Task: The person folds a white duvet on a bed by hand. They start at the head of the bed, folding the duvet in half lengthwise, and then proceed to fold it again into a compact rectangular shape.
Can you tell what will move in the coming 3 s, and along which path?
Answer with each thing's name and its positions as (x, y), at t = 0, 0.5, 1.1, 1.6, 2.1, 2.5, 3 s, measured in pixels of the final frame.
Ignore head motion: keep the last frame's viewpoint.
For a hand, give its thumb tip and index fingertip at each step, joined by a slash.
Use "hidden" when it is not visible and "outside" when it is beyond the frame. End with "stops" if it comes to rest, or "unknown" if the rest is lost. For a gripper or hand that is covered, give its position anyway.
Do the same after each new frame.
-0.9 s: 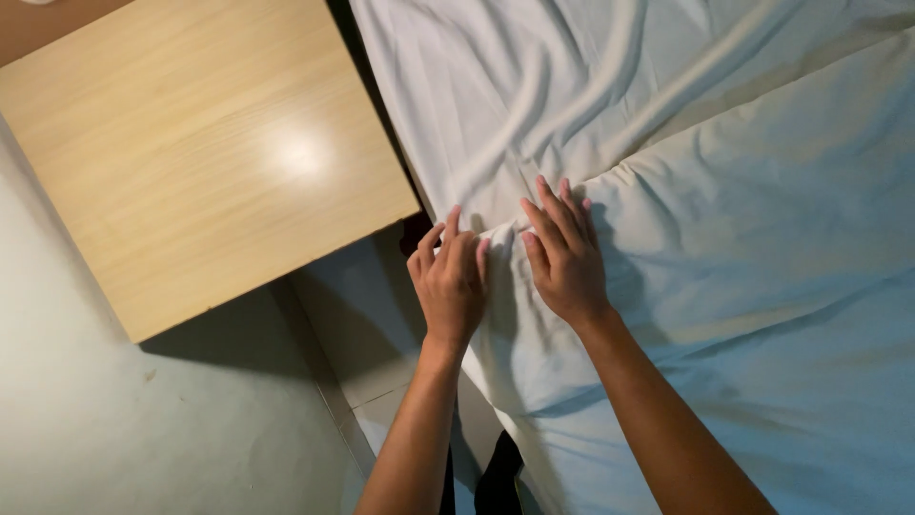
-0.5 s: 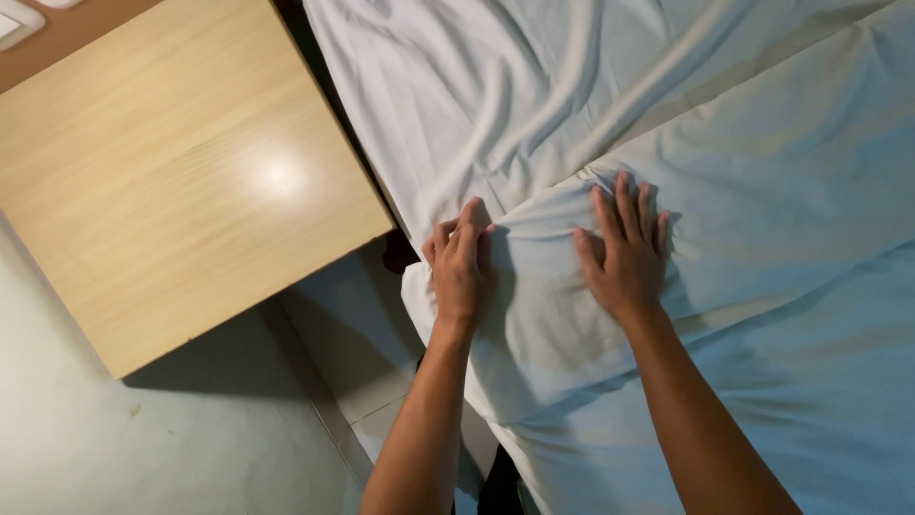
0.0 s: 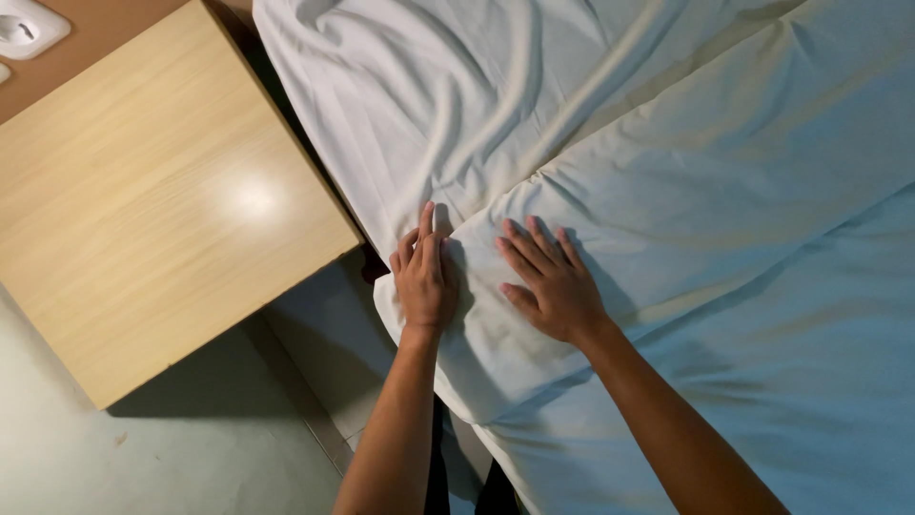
white duvet: (672, 286) (690, 284) (800, 328) (816, 344) (804, 342) (811, 354) (761, 361)
left hand: (444, 245)/(439, 226) (489, 247)/(489, 214) (511, 271)/(518, 234) (553, 361)/(552, 320) (532, 405)/(554, 370) (529, 416)/(553, 379) (509, 441)/(485, 395)
right hand: (500, 291)/(499, 240) (537, 250)/(547, 209) (634, 317)/(645, 274) (582, 361)/(601, 308) (628, 366)/(617, 326) (612, 381)/(607, 337) (535, 431)/(529, 368)

